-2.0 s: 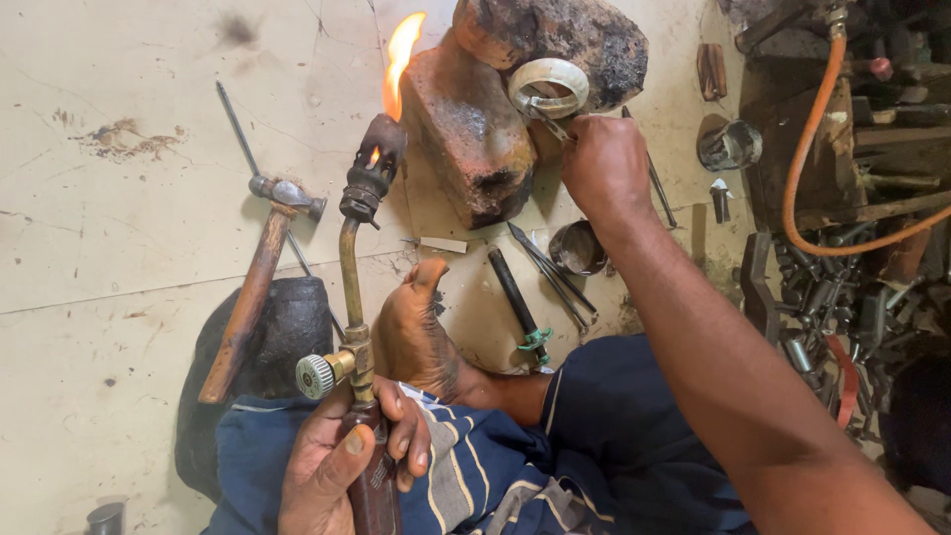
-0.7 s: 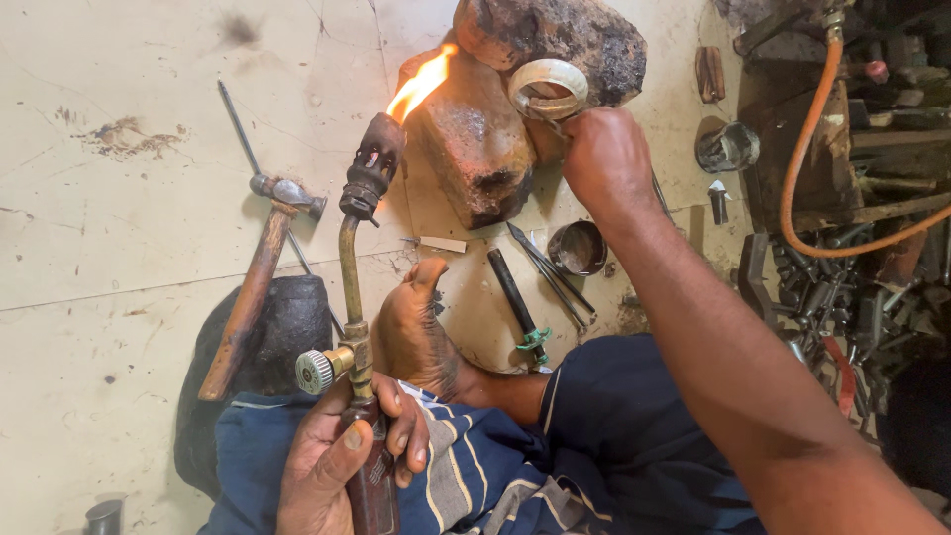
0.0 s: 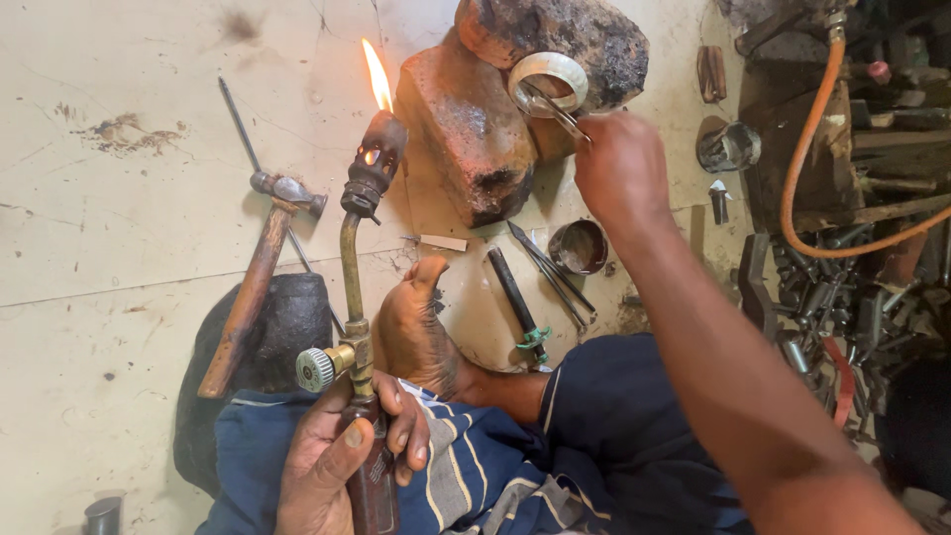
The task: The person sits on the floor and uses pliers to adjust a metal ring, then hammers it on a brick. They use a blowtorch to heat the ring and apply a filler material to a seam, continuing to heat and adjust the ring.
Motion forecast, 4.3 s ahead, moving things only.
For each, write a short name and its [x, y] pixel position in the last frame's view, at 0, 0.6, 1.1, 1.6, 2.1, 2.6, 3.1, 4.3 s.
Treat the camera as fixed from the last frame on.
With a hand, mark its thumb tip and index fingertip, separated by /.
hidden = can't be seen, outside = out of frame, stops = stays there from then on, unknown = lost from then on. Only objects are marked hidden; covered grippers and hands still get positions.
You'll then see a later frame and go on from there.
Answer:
brass blowtorch with dark red handle: [357, 333] [348, 329] [343, 328] [342, 326] [343, 327] [343, 328] [343, 330] [431, 230]
wide silver metal ring: [547, 85] [547, 85] [547, 85] [547, 85] [547, 85] [543, 95] [517, 152] [517, 152]
long steel tweezers: [562, 116] [637, 210] [591, 152] [587, 152] [586, 149] [588, 156] [621, 190] [499, 326]
left hand: [354, 424]/[392, 400] [347, 423]/[387, 400] [343, 417]/[383, 396] [341, 419]/[382, 395] [341, 422]/[382, 395] [340, 422]/[383, 395] [341, 425]/[382, 397] [446, 241]/[451, 250]
right hand: [584, 138]/[581, 122] [636, 235]/[639, 210] [595, 177]/[594, 159] [591, 175]/[590, 158] [591, 173]/[590, 157] [594, 176]/[592, 161] [611, 211]/[619, 186] [534, 204]/[479, 156]

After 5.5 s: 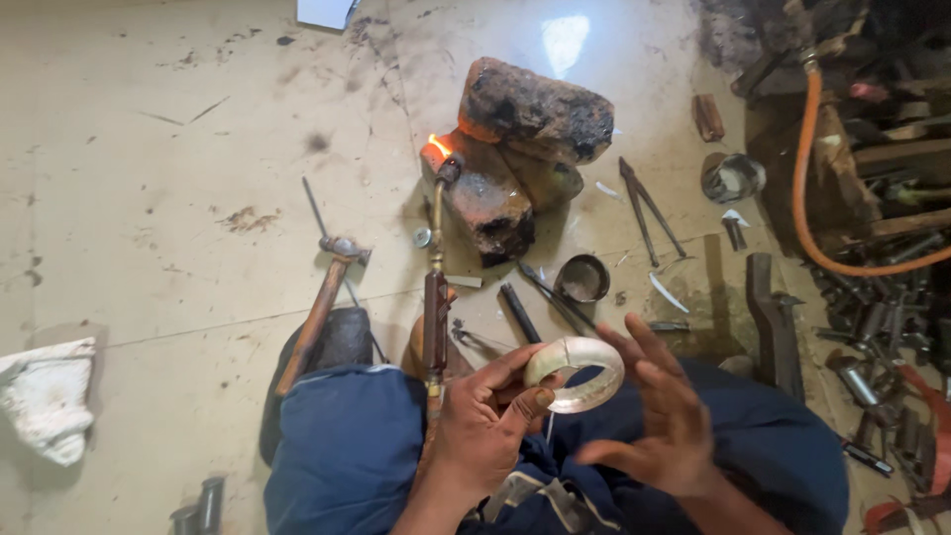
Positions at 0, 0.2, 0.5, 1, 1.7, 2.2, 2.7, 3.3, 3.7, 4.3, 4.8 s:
wide silver metal ring: [574, 374] [574, 400] [579, 421] [576, 427] [571, 440] [561, 447] [560, 458] [563, 459] [568, 468] [567, 479] [568, 483]
left hand: [551, 387]/[548, 345] [553, 423]/[550, 376] [558, 455]/[562, 407] [561, 468]/[556, 412] [538, 467]/[551, 412] [548, 482]/[537, 423] [544, 480]/[537, 424] [549, 484]/[549, 409] [554, 499]/[555, 421] [550, 508]/[553, 431] [552, 522]/[545, 423]
right hand: [587, 450]/[639, 364] [613, 439]/[629, 379] [622, 438]/[626, 405] [621, 441]/[622, 412] [612, 457]/[610, 432] [602, 458]/[597, 426] [599, 463]/[590, 429] [604, 451]/[598, 417] [601, 462]/[591, 418] [600, 465]/[593, 427] [601, 472]/[595, 431]

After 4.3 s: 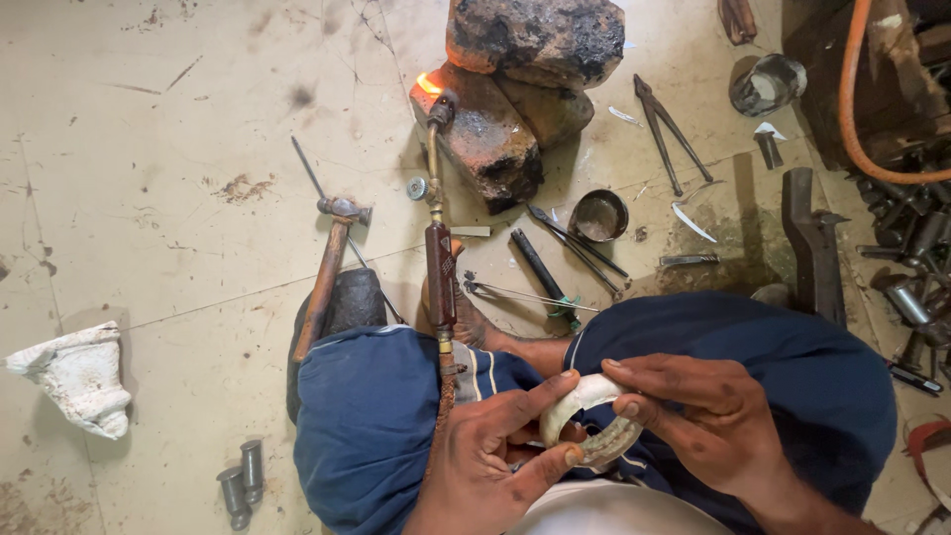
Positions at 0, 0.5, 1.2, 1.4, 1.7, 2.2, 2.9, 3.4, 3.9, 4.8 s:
wide silver metal ring: [591, 419] [593, 423] [573, 380] [581, 384] [590, 389] [597, 390] [570, 241] [543, 85] [533, 87] [531, 82]
left hand: [572, 453]/[571, 377] [575, 465]/[563, 369] [568, 444]/[549, 370] [578, 445]/[560, 374] [592, 453]/[568, 378] [597, 457]/[552, 333] [580, 303]/[505, 217] [418, 185]/[354, 146] [421, 183]/[384, 141] [517, 57]/[516, 63]
right hand: [623, 406]/[615, 369] [624, 413]/[616, 373] [629, 412]/[624, 324] [614, 459]/[625, 329] [593, 455]/[608, 332] [615, 458]/[619, 333] [621, 270]/[618, 204] [563, 103]/[542, 50] [553, 95]/[530, 60] [552, 78]/[524, 44]

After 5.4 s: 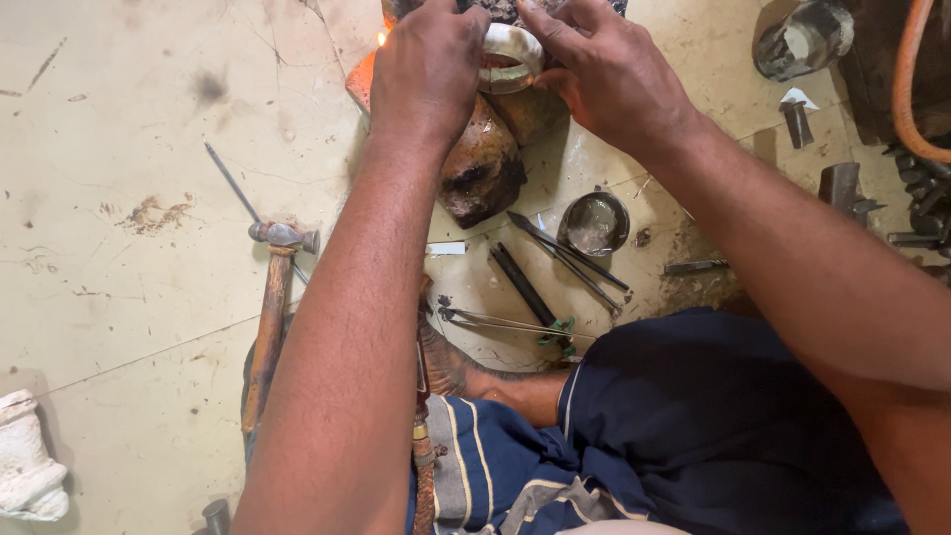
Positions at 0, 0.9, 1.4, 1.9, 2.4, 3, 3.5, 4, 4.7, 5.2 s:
reddish brick with a charred end: [467, 141] [467, 141] [467, 141] [467, 141] [467, 141] [467, 141] [467, 141] [467, 141] [446, 118] [445, 120]
left hand: [472, 26]/[477, 29] [472, 27]/[486, 19] [487, 25]/[493, 35] [483, 25]/[488, 36] [487, 29]/[505, 12] [498, 30]/[510, 32] [497, 31]/outside [503, 191]/[480, 158] [550, 159]/[393, 178] [548, 156]/[391, 171]
right hand: [530, 78]/outside [525, 70]/[495, 6] [557, 54]/[590, 15] unknown

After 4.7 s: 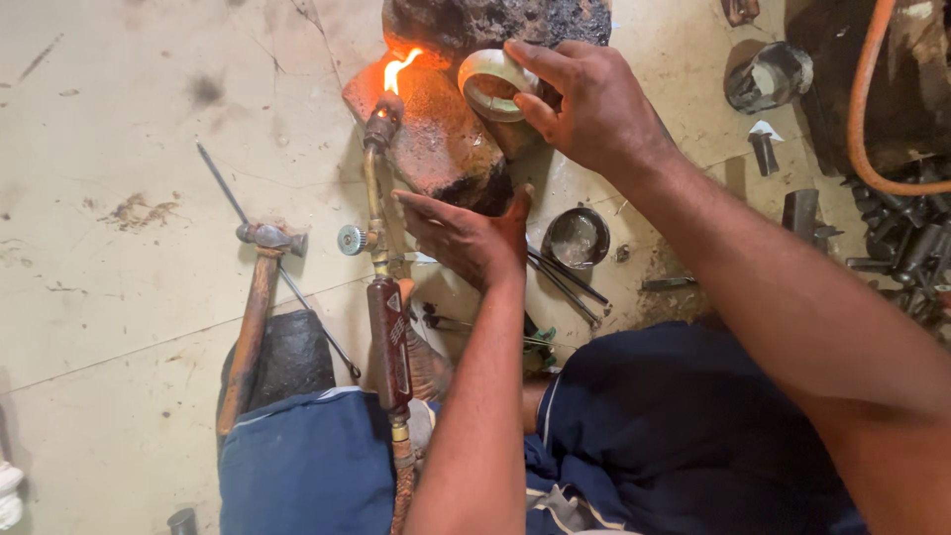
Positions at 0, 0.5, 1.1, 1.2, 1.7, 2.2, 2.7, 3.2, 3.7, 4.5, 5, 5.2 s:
brass blowtorch with dark red handle: [380, 269] [380, 269] [380, 269] [380, 269] [380, 269] [370, 266] [328, 261] [344, 252] stops
long steel tweezers: [458, 324] [458, 324] [458, 324] [458, 324] [458, 324] [458, 324] [442, 341] [488, 188] [487, 190] [486, 186] [504, 180] [509, 136]
left hand: [534, 175]/[382, 186] [532, 171]/[381, 179] [553, 232]/[422, 228] [563, 240]/[431, 231] [416, 285]/[331, 229] [398, 293]/[402, 273] [360, 287]/[364, 277] [380, 273]/[381, 271] [380, 274]/[381, 273] [381, 276]/[382, 273] [384, 275]/[384, 274] [390, 277]/[388, 276]
right hand: [495, 91]/[487, 14] [495, 77]/[468, 20] [520, 104]/[504, 16] [532, 102]/[522, 18] [626, 192]/[628, 143] [583, 289]/[575, 277] [534, 333]/[526, 320] [573, 189]/[571, 166] [553, 197]/[551, 172] [547, 199]/[543, 178] [552, 185]/[550, 167] [566, 159]/[565, 142]

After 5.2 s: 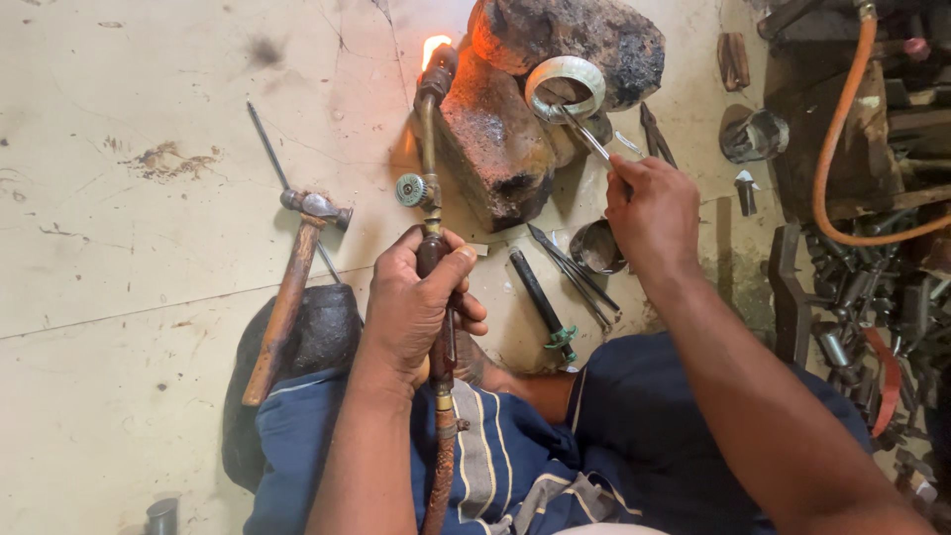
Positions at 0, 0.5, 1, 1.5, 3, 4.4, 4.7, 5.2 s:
brass blowtorch with dark red handle: [432, 226] [437, 227] [435, 225] [443, 233] [538, 267] [538, 272] [538, 274] [534, 287]
long steel tweezers: [590, 140] [582, 138] [588, 139] [527, 318] [570, 329] stops
left hand: [470, 251]/[461, 251] [476, 251]/[466, 251] [475, 253]/[466, 251] [474, 281]/[478, 249] [551, 320]/[545, 302] [551, 324]/[544, 302] [553, 327]/[542, 302] [549, 342]/[540, 320]
right hand: [612, 173]/[611, 159] [609, 167]/[605, 151] [612, 173]/[613, 160] [549, 351]/[545, 317] [522, 246]/[527, 217] [523, 251]/[527, 231] [523, 259]/[528, 238] [516, 276]/[530, 258]

